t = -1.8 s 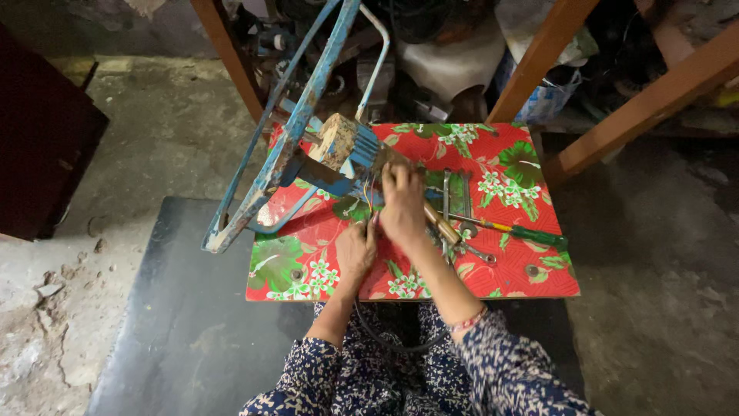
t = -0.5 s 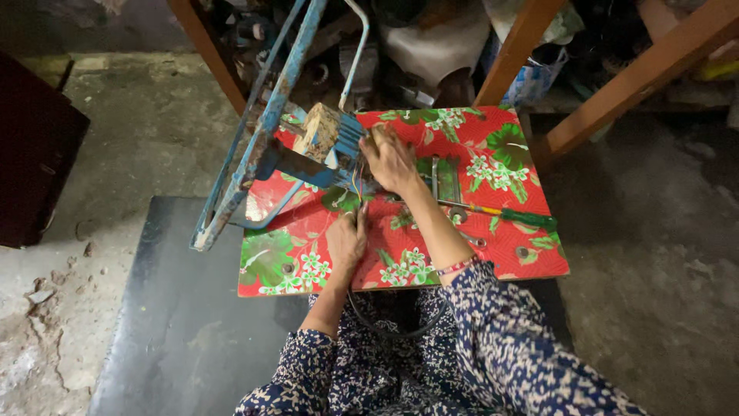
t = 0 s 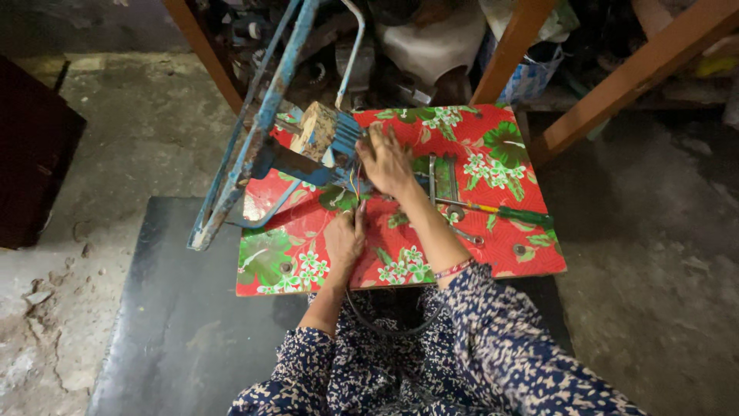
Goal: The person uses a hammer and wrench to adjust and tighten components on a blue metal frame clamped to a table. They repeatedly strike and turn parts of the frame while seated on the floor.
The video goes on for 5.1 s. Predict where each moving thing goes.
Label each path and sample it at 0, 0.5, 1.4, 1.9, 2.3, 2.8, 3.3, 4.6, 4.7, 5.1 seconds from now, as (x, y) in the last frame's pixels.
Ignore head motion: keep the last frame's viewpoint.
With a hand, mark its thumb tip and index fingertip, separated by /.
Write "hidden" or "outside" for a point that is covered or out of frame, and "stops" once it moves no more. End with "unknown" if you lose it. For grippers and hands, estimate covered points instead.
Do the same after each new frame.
brown piece of sandpaper: (367, 143) (366, 148) (373, 150) (378, 152) (378, 156) (370, 150) hidden hidden hidden (372, 152)
right hand: (357, 145)/(374, 124) (359, 153)/(375, 128) (364, 181)/(378, 147) (391, 154)/(389, 138) (417, 153)/(412, 137) (367, 171)/(374, 143) (351, 180)/(368, 144) (363, 138)/(372, 127) (351, 172)/(371, 136) (369, 129)/(371, 129)

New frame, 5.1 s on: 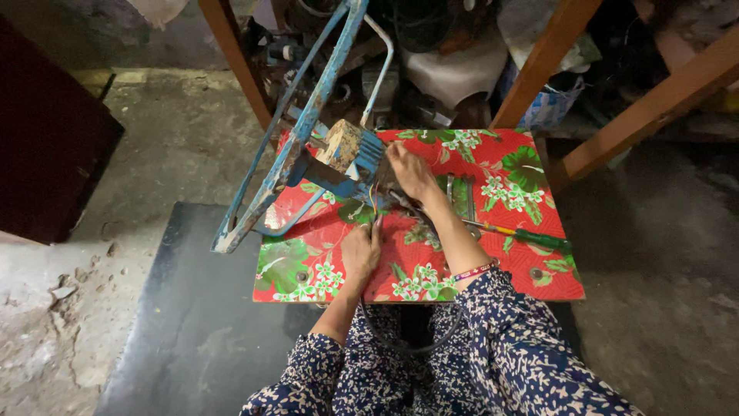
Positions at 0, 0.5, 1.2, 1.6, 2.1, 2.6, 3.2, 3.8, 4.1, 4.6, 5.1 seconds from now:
black power cable: (378, 334) (377, 334) (379, 336) (379, 335) (378, 338) (379, 334) (383, 317) stops
brown piece of sandpaper: (390, 169) (386, 167) hidden hidden hidden hidden (405, 226) stops
left hand: (379, 221)/(371, 236) (379, 221)/(371, 236) (379, 222)/(371, 236) (378, 222)/(371, 236) (377, 223)/(372, 231) (388, 234)/(382, 230) (379, 229)/(375, 223) stops
right hand: (389, 146)/(390, 146) (386, 172)/(397, 150) (388, 152)/(390, 142) (383, 171)/(389, 151) (409, 194)/(415, 186) (379, 207)/(386, 203) (386, 180)/(392, 184) (401, 178)/(402, 172) (394, 185)/(400, 178) (383, 184)/(386, 178) (387, 187)/(397, 180)

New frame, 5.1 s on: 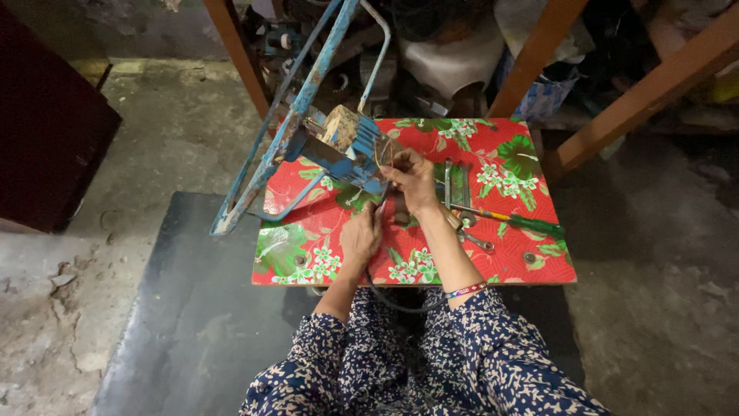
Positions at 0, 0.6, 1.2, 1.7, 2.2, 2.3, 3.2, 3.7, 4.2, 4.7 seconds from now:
left hand: (378, 212)/(372, 212) (380, 160)/(380, 167) (368, 165)/(371, 171) (389, 205)/(385, 203) (377, 210)/(372, 210) (376, 212)/(372, 209) (378, 207)/(372, 209) stops
right hand: (385, 170)/(395, 163) (385, 173)/(389, 168) (400, 160)/(404, 160) (400, 158)/(405, 160) (436, 165)/(447, 164) (422, 181)/(434, 172) (416, 190)/(426, 181) stops

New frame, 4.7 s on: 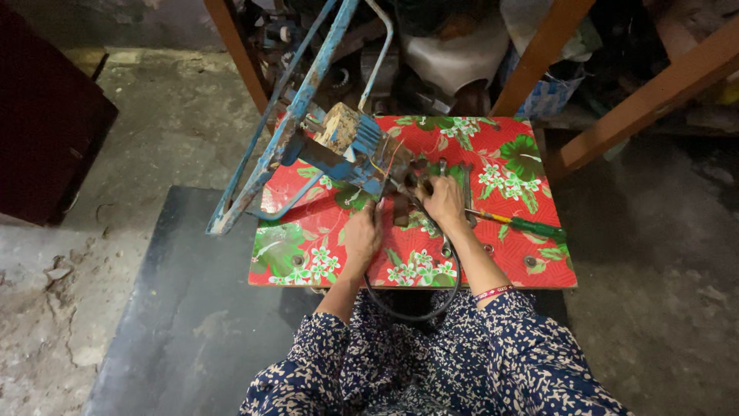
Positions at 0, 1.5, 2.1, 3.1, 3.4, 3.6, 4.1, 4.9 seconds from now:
left hand: (380, 207)/(374, 209) (392, 215)/(378, 211) (391, 218)/(378, 208) (387, 205)/(377, 211) (383, 205)/(376, 210) stops
right hand: (418, 190)/(427, 185) (401, 159)/(397, 152) (391, 175)/(379, 160) (388, 171)/(400, 172) (398, 182)/(408, 182) (397, 189)/(404, 190) (404, 189)/(414, 183) (388, 187)/(386, 181)

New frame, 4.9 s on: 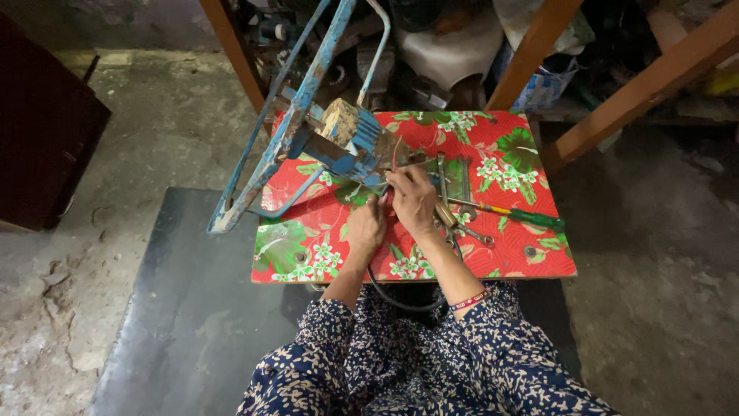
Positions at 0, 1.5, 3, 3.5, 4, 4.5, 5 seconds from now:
right hand: (392, 180)/(390, 175) (388, 170)/(395, 168) (406, 143)/(399, 139) (399, 161)/(403, 154) (394, 164)/(398, 157) (419, 157)/(414, 159) (413, 164)/(416, 157)

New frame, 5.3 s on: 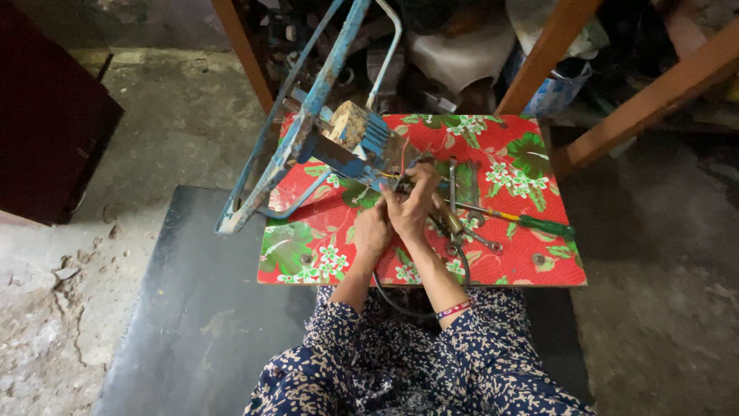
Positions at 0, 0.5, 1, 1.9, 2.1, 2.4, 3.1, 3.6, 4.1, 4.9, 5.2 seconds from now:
wooden-handled hammer: (447, 214) (447, 214) (447, 214) (447, 214) (447, 214) (447, 214) (434, 194) (438, 194) (442, 189) (428, 190) (420, 191)
black power cable: (391, 304) (389, 303) (390, 302) (397, 313) (389, 300) (389, 297) (390, 300) (390, 300) (383, 296) (403, 283) (396, 292)
long steel wrench: (453, 184) (453, 184) (453, 184) (453, 184) (453, 184) (453, 184) (453, 184) (465, 180) (464, 183) (466, 199) (466, 199)
left hand: (393, 209)/(389, 201) (392, 205)/(388, 208) (392, 202)/(386, 206) (382, 238)/(375, 224) (378, 217)/(378, 202) (381, 214)/(379, 203) (382, 212)/(382, 195) (383, 211)/(381, 208) (378, 212)/(381, 223) (380, 204)/(387, 209) (378, 202)/(376, 222)
right hand: (382, 182)/(412, 169) (390, 183)/(396, 179) (404, 197)/(425, 172) (408, 204)/(419, 183) (407, 204)/(417, 185) (405, 200)/(422, 184) (429, 196)/(445, 198) (434, 195)/(454, 195) (446, 205)/(454, 214) (431, 216)/(441, 192) (421, 216)/(433, 192)

